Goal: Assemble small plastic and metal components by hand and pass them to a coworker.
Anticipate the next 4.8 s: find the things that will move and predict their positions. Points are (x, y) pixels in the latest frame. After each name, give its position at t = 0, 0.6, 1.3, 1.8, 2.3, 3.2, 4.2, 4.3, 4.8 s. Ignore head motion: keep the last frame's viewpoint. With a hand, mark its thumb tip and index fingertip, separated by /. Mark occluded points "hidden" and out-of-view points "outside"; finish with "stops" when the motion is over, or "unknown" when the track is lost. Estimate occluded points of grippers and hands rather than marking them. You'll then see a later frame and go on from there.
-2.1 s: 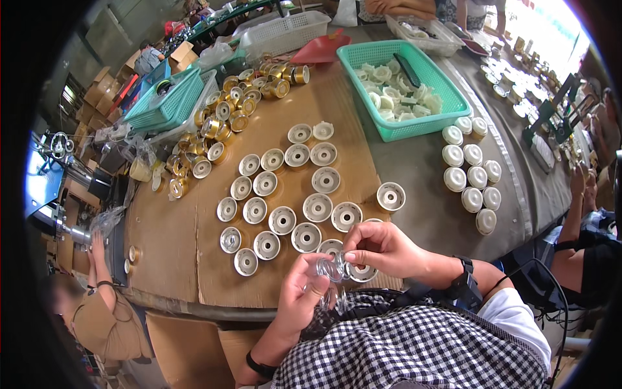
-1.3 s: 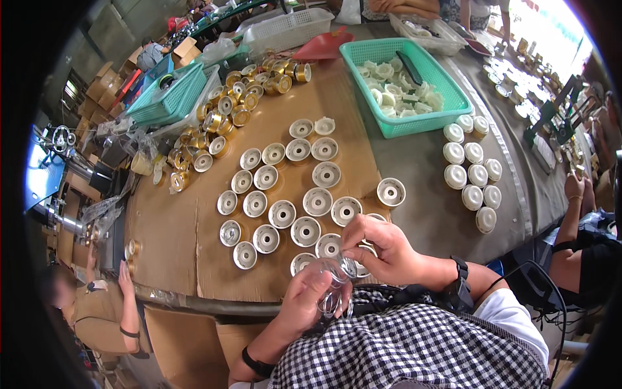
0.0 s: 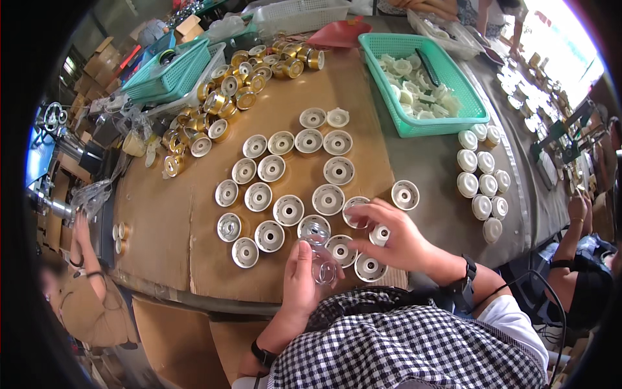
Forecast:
bunch of metal coil springs: (321, 258) (333, 240) (354, 243) (372, 260) (366, 248) (356, 252) (279, 272) (266, 278) (233, 312)
metal coil spring: (358, 216) (407, 196) stops
gold and white assembled cap: hidden hidden hidden hidden (516, 245) (516, 245) (416, 206) (280, 220) (175, 240)
left hand: (295, 240)/(322, 243) (321, 238)/(338, 232) (361, 254)/(352, 225) (373, 271)/(369, 242) (366, 263)/(356, 228) (350, 259)/(346, 240) (280, 288)/(273, 265) (267, 295)/(260, 273) (238, 322)/(231, 310)
right hand: (352, 246)/(350, 220) (403, 215)/(406, 189) (386, 228)/(382, 216) (386, 247)/(385, 239) (380, 238)/(379, 234) (371, 274)/(371, 235) (435, 213)/(421, 168) (318, 216)/(291, 181) (181, 230)/(173, 214)

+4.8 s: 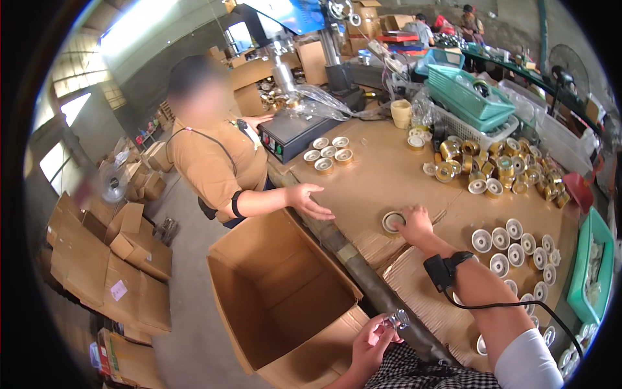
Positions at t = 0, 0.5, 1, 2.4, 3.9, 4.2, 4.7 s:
bunch of metal coil springs: (397, 320) (465, 336) (488, 355) (483, 366) hidden hidden hidden
left hand: (393, 331)/(393, 316) (456, 347)/(462, 325) (483, 359)/(483, 351) (492, 352)/(482, 352) (500, 347)/(511, 325) (494, 356)/(501, 347) (464, 366)/(469, 363)
right hand: (398, 218)/(405, 202) (468, 349)/(473, 327) (496, 353)/(500, 350) (473, 381)/(489, 360) outside/(503, 381) (476, 347)/(474, 338) (465, 343)/(465, 334)

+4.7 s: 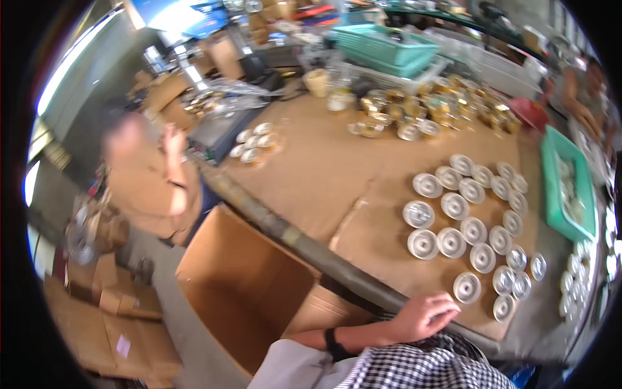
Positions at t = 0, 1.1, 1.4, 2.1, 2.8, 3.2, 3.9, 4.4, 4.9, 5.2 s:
bunch of metal coil springs: hidden hidden outside (549, 212) (527, 224) (535, 228) (538, 228) (541, 224) (518, 229) hidden
left hand: (451, 315)/(455, 310) (463, 313)/(467, 313) (469, 319)/(472, 320) (470, 288)/(474, 286) (520, 242)/(520, 224) (534, 238)/(543, 215) (538, 243)/(544, 215) (541, 207)/(535, 223) (514, 205)/(510, 225) (494, 231)/(485, 234)
right hand: (446, 290)/(443, 280) outside outside (549, 222)/(551, 204) (532, 235)/(538, 216) (535, 233)/(537, 227) (542, 233)/(535, 232) (544, 238)/(549, 228) (524, 258)/(531, 235) (519, 257)/(524, 238)

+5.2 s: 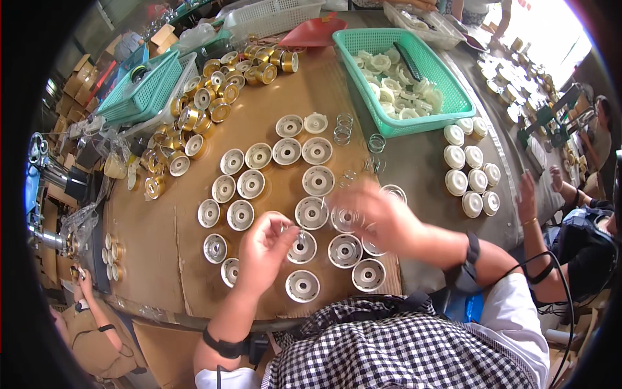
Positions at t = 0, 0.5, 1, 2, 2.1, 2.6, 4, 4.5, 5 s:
metal coil spring: (342, 135) (342, 135) (342, 135) (354, 169) (356, 159) (302, 180) hidden hidden hidden
metal coil spring: (345, 123) (345, 123) (345, 123) (354, 154) (358, 145) (310, 154) hidden hidden hidden
metal coil spring: (376, 143) (376, 143) (376, 143) (376, 143) (376, 143) (376, 143) (377, 157) (301, 244) hidden
left hand: (295, 222)/(293, 226) (320, 212)/(304, 196) (349, 193)/(342, 184) (295, 154)/(292, 150) (294, 159)/(292, 154) (297, 184)/(296, 167) (284, 168)/(272, 142) (289, 186)/(272, 150) (313, 251)/(302, 218)
right hand: (349, 229)/(337, 209) (362, 180)/(355, 158) (384, 173)/(387, 156) (358, 161)/(348, 143) (360, 157)/(351, 137) (309, 163)/(300, 150) (379, 163)/(373, 149) (310, 243)/(302, 235) (327, 259)/(318, 244)

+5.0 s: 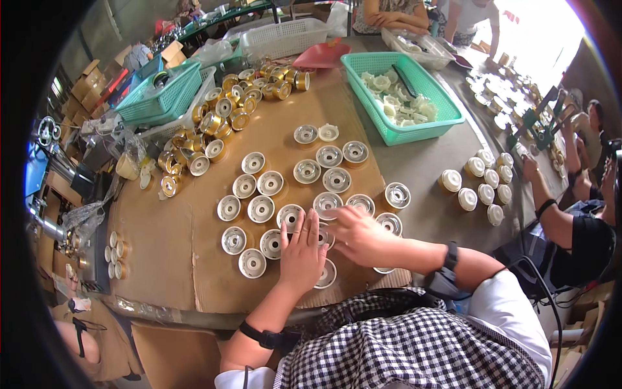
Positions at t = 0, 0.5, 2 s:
left hand: (324, 246)/(315, 214) (327, 242)/(311, 210) (397, 230)/(405, 203)
right hand: (340, 248)/(331, 235) (481, 333)/(481, 330) (512, 311)/(515, 301)

